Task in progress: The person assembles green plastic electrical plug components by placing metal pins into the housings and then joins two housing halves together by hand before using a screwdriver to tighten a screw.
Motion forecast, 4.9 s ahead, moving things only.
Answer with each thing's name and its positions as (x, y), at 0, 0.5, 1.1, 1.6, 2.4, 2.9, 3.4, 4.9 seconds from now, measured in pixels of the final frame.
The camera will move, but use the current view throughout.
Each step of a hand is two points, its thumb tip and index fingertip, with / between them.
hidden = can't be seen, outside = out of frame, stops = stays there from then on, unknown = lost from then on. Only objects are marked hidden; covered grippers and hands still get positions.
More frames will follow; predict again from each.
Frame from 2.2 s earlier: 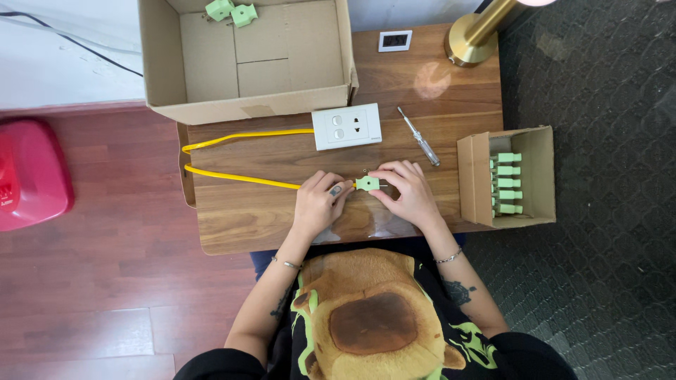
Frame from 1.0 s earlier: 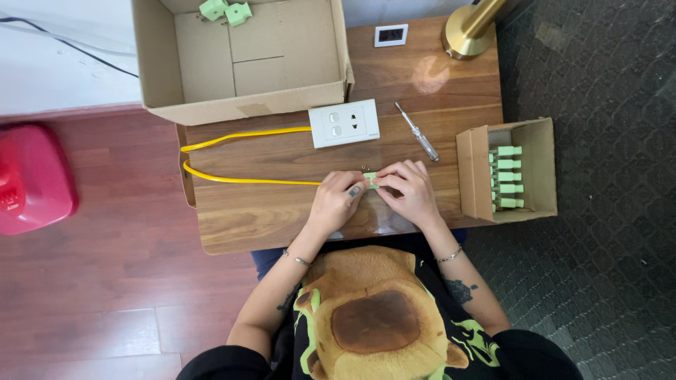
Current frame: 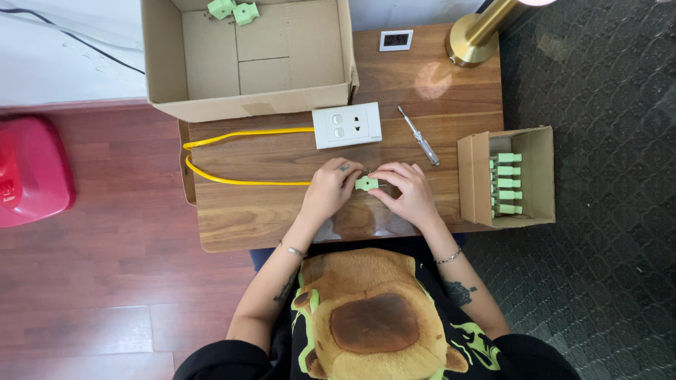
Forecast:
green electrical plug: (367, 184) (367, 182) (372, 183) (373, 183) (372, 183) (373, 183) (371, 183) (358, 164)
left hand: (358, 172)/(362, 171) (360, 170)/(360, 169) (365, 188)/(366, 184) (365, 187)/(365, 183) (365, 193)/(364, 187) (365, 190)/(367, 185) (360, 190)/(365, 185) (358, 175)/(356, 164)
right hand: (370, 191)/(370, 177) (369, 190)/(370, 177) (370, 189)/(370, 176) (370, 189)/(371, 177) (370, 190)/(371, 176) (371, 190)/(371, 177) (372, 191)/(372, 177) (369, 168)/(370, 170)

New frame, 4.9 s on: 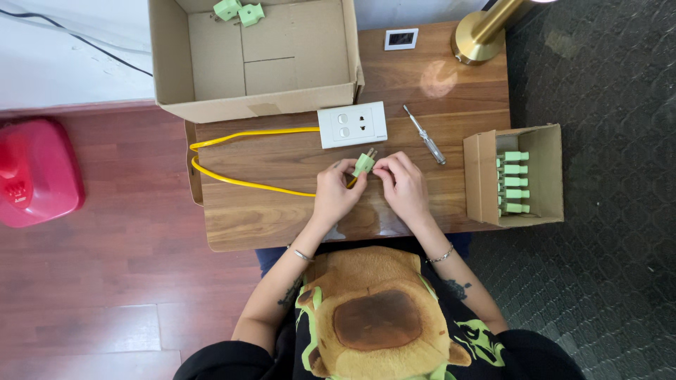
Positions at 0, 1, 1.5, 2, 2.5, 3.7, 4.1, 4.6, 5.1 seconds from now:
clear-handled screwdriver: (425, 135) (425, 135) (423, 136) (420, 164) (397, 182) (394, 178) stops
right hand: (374, 168)/(376, 170) (378, 161)/(385, 158) (426, 150)/(435, 145) (424, 170)/(427, 166) (400, 187)/(401, 183) (399, 185)/(399, 173) (391, 183)/(396, 177) (395, 183)/(395, 182) (393, 186)/(400, 186)

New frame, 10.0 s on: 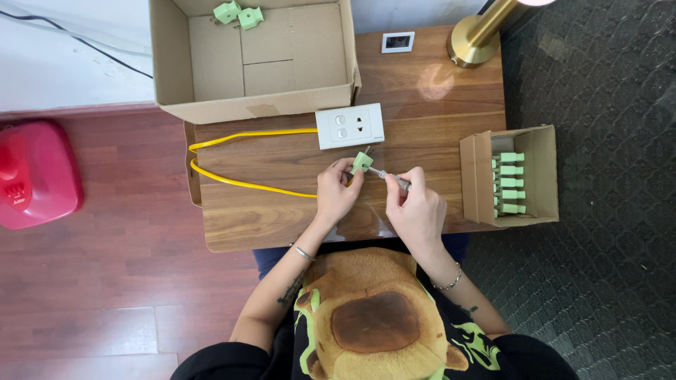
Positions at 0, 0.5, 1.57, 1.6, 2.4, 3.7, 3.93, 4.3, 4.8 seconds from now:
green electrical plug: (362, 163) (362, 161) (367, 165) (367, 165) (373, 138) (364, 119) stops
clear-handled screwdriver: (389, 176) (409, 167) (418, 142) stops
yellow cable: (231, 182) (231, 182) (230, 181) (230, 181) (237, 162) (240, 140) stops
left hand: (358, 173)/(359, 164) (358, 171)/(357, 163) (363, 175)/(360, 168) (363, 175)/(361, 168) (363, 174)/(367, 171) (351, 139)/(338, 118) stops
right hand: (388, 178)/(402, 182) (420, 167)/(422, 171) (409, 156)/(420, 156) (409, 157)/(419, 157) (373, 138)/(371, 130) (355, 126)/(362, 112) stops

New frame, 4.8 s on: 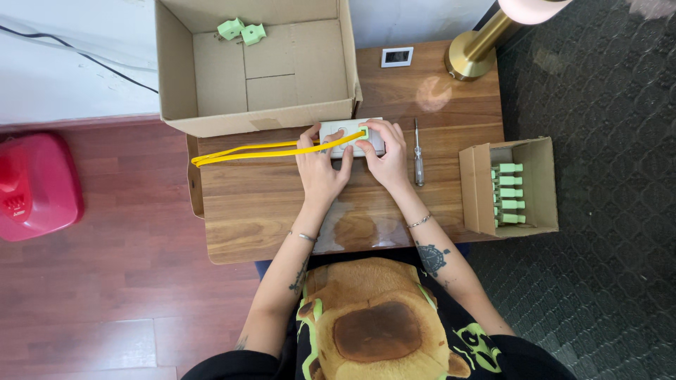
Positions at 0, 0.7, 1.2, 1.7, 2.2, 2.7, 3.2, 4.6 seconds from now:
left hand: (350, 149)/(342, 134) (350, 145)/(340, 135) (341, 144)/(338, 134) (342, 146)/(337, 135) (334, 149)/(334, 134) (350, 152)/(338, 131) (361, 160)/(344, 133) (362, 158)/(339, 132)

